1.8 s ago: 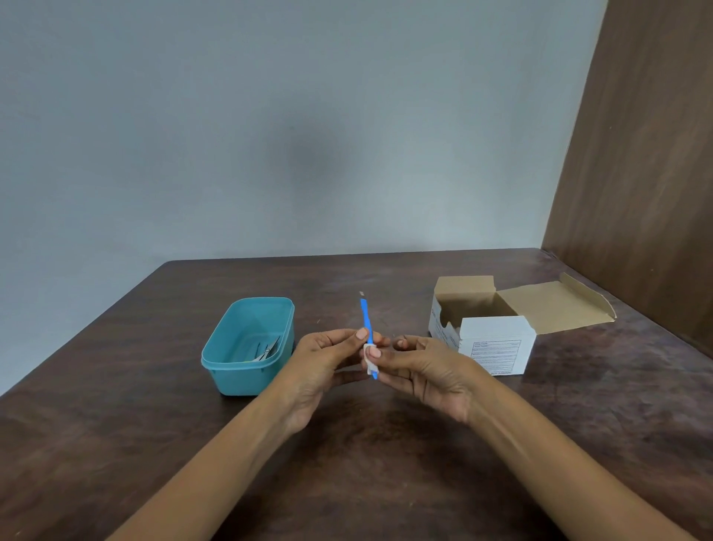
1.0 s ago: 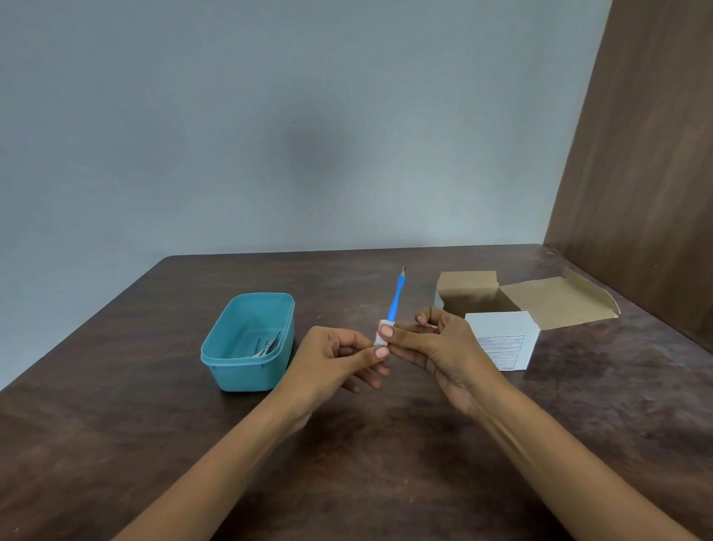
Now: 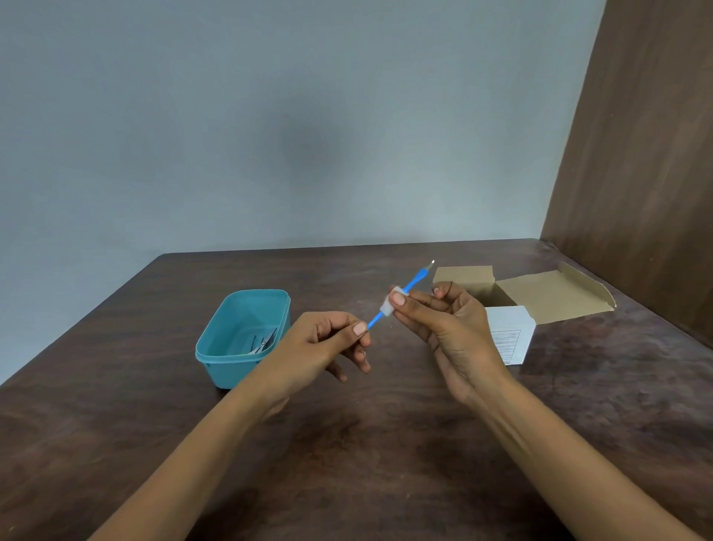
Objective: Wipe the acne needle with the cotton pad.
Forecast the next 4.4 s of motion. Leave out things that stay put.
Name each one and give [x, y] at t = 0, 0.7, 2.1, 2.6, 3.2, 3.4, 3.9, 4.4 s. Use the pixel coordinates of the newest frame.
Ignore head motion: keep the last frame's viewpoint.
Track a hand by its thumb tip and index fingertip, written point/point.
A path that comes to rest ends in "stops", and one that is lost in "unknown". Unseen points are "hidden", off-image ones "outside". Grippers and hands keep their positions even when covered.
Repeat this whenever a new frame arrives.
blue acne needle: [394, 300] [393, 308] [389, 307] [386, 305] [383, 305] [386, 304] [378, 306] [382, 310]
white cotton pad: [392, 300] [393, 302] [391, 301] [382, 306] [380, 308] [388, 300] [377, 309] [402, 287]
left hand: [366, 323]/[373, 345] [372, 318]/[382, 336] [375, 329]/[382, 325] [368, 319]/[383, 338] [363, 315]/[375, 340] [363, 316]/[372, 342] [356, 319]/[361, 340] [368, 317]/[365, 351]
right hand: [400, 303]/[431, 290] [393, 307]/[421, 288] [389, 310]/[398, 294] [375, 320]/[385, 296] [371, 330]/[383, 298] [382, 320]/[398, 286] [373, 328]/[384, 296] [399, 301]/[421, 279]

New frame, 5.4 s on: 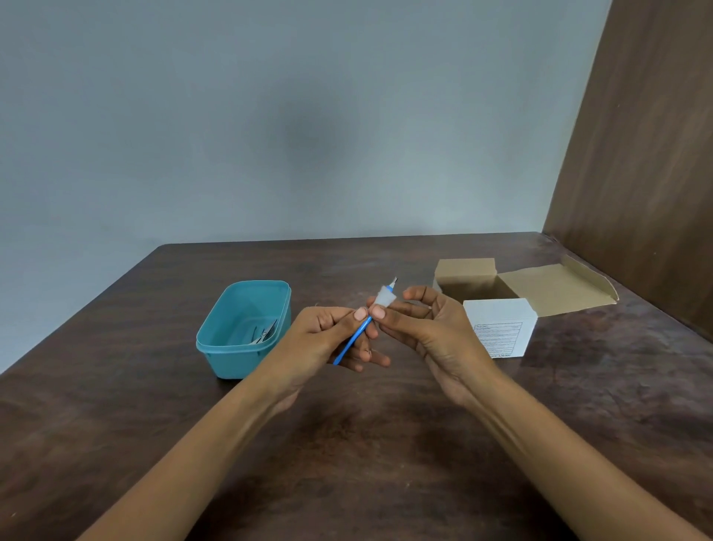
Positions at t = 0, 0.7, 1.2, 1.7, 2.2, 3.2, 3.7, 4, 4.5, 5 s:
white cotton pad: [384, 298] [383, 300] [407, 282] [408, 287] [405, 286] [381, 300] [397, 287] [374, 307] [387, 305] [392, 298]
left hand: [368, 308]/[381, 337] [366, 307]/[376, 338] [372, 318]/[378, 343] [376, 320]/[389, 329] [372, 325]/[378, 326] [367, 323]/[368, 318] [366, 321]/[369, 323] [365, 322]/[368, 321] [362, 316]/[370, 312] [361, 318]/[367, 313]
right hand: [380, 314]/[398, 290] [377, 318]/[394, 296] [401, 296]/[425, 277] [400, 298]/[430, 283] [402, 293]/[403, 281] [386, 301]/[378, 292] [403, 285]/[394, 278] [382, 304]/[373, 297] [390, 298]/[381, 299] [393, 297]/[385, 295]

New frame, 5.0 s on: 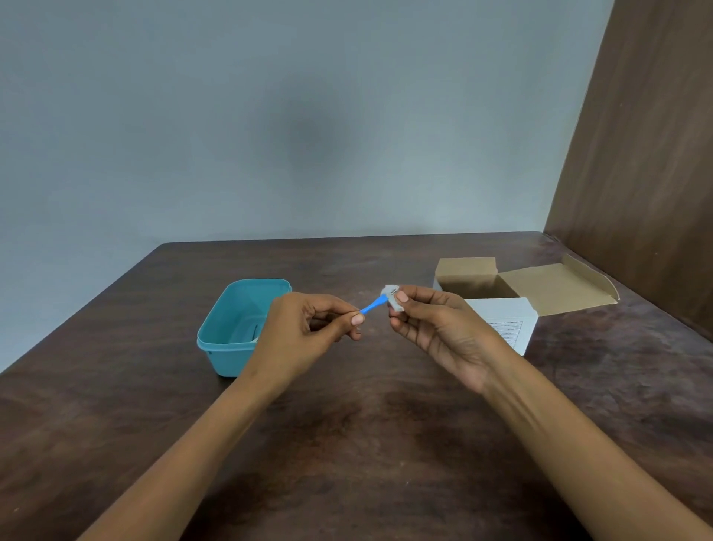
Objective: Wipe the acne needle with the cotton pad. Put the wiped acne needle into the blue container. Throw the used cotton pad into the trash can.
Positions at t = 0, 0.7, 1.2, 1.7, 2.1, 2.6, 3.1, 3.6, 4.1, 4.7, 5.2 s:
blue acne needle: [360, 313] [361, 317] [360, 316] [309, 286] [259, 286] [272, 326] hidden hidden hidden hidden hidden
white cotton pad: [392, 297] [391, 299] [387, 300] [384, 301] [376, 310] [379, 309] [378, 311] [417, 334] outside outside outside
left hand: [361, 316]/[367, 311] [363, 316]/[366, 319] [364, 315]/[367, 320] [316, 274]/[320, 282] [252, 286]/[251, 301] [262, 286]/[255, 303] [330, 292]/[327, 271] [371, 326]/[373, 305] outside outside outside
right hand: [394, 296]/[385, 293] [396, 292]/[389, 286] [392, 296]/[386, 289] [391, 295]/[385, 295] [381, 307]/[374, 301] [384, 307]/[377, 302] [383, 307]/[376, 301] [429, 333]/[423, 327] outside outside outside

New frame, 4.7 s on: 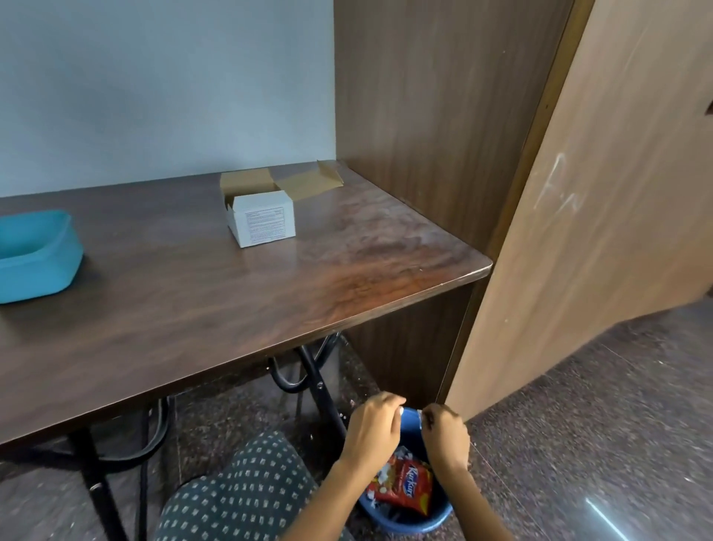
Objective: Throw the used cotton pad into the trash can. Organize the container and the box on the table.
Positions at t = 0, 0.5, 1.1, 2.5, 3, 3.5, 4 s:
white cotton pad: [421, 418] [424, 404] hidden hidden hidden hidden hidden
open white cardboard box: [258, 209] [258, 209] [258, 209] [258, 209] [253, 208] [217, 216] [214, 217]
left hand: [399, 401]/[405, 389] [408, 386]/[415, 373] [396, 392]/[400, 379] [148, 249]/[136, 225] [78, 267]/[62, 213] [59, 266]/[64, 217] [65, 259]/[82, 224]
right hand: [428, 413]/[424, 415] [437, 395]/[432, 395] [417, 418]/[417, 412] [228, 229]/[242, 197] [247, 232]/[235, 209] [217, 231]/[198, 224] [205, 240]/[195, 217]

